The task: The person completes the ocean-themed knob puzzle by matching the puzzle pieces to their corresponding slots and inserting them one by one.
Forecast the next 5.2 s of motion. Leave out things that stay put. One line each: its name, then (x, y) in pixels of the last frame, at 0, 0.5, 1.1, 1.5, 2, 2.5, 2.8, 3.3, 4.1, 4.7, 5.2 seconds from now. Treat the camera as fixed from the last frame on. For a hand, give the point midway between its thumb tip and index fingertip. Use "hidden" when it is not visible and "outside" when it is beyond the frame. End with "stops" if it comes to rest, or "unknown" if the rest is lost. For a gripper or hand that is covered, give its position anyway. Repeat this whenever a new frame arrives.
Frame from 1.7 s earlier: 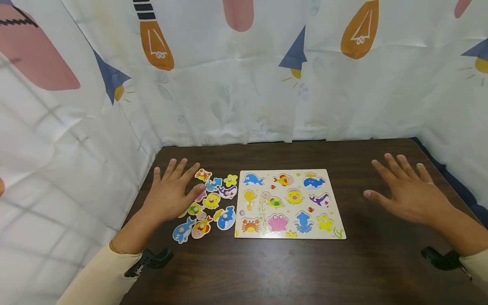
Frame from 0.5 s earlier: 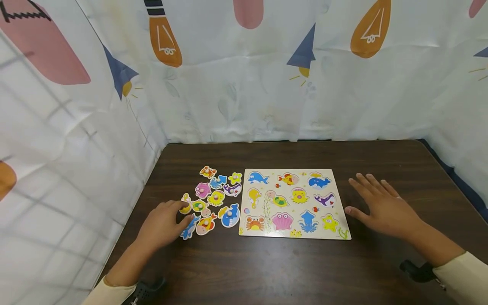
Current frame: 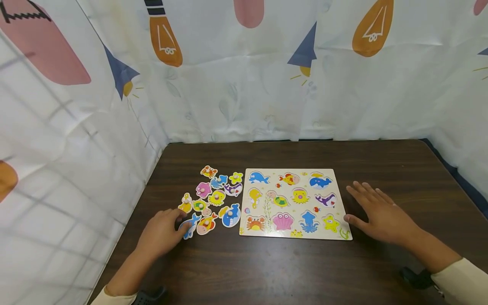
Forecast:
light blue dolphin puzzle piece: (189, 226) (189, 226) (189, 226) (188, 226) (186, 217) (193, 212) (188, 225) (187, 226) (198, 207) (213, 198) (224, 193)
left hand: (178, 225) (176, 231) (177, 231) (175, 229) (174, 219) (180, 215) (174, 227) (173, 229) (183, 210) (198, 201) (213, 195)
right hand: (342, 204) (339, 211) (335, 217) (335, 219) (335, 219) (335, 219) (335, 219) (335, 219) (334, 221) stops

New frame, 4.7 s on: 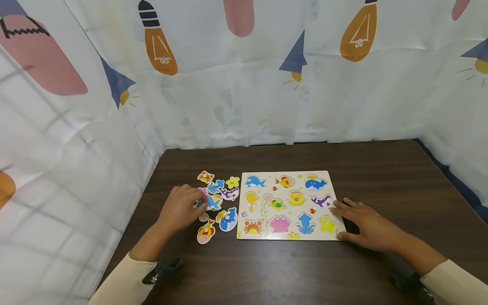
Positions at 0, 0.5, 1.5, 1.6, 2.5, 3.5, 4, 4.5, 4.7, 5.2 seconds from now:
light blue dolphin puzzle piece: (210, 202) (221, 196) (232, 187) (233, 186) (245, 181) (254, 182) stops
left hand: (196, 205) (210, 199) (223, 189) (225, 188) (236, 182) (246, 180) (248, 181) (248, 181) (246, 181) (237, 186)

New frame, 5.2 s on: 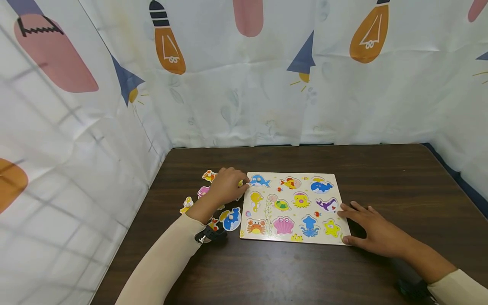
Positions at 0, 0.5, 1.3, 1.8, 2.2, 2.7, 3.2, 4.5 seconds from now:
red and yellow fish puzzle piece: (213, 225) (213, 225) (213, 225) (213, 225) (213, 225) (208, 233) (209, 235) (215, 237)
left hand: (241, 185) (231, 190) (211, 205) (204, 220) (200, 230) (198, 236) (199, 237) (205, 240)

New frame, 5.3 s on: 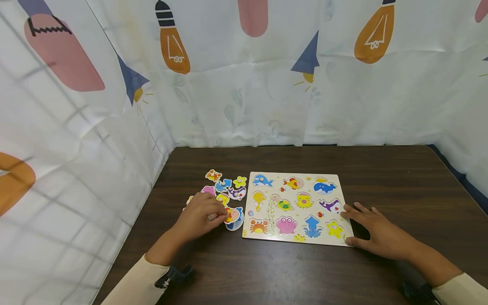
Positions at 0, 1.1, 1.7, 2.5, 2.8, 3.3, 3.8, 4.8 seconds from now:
red and yellow fish puzzle piece: (230, 215) (253, 197) (260, 191) (270, 187) (275, 186) (280, 184) (288, 184) (294, 183)
left hand: (219, 219) (242, 200) (250, 193) (263, 188) (267, 186) (273, 184) (280, 184) (287, 183)

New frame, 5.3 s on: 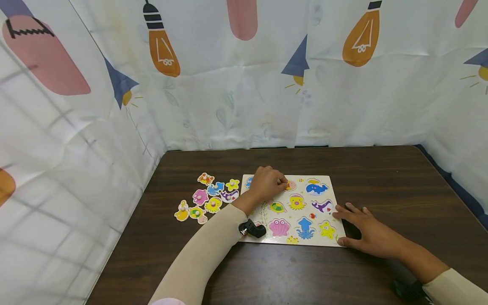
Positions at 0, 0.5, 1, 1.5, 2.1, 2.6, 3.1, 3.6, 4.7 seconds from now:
left hand: (281, 184) (280, 185) (270, 188) (249, 193) (235, 202) (223, 216) (220, 224) (221, 225) (215, 224)

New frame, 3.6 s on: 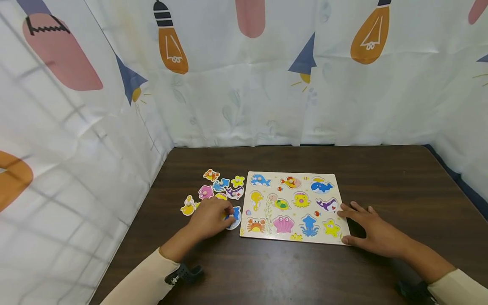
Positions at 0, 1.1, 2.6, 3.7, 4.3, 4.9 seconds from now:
dark blue whale puzzle piece: (232, 219) (230, 216) (249, 201) (271, 194) (281, 194) (290, 194)
left hand: (225, 220) (220, 219) (243, 201) (268, 196) (278, 194) (286, 194)

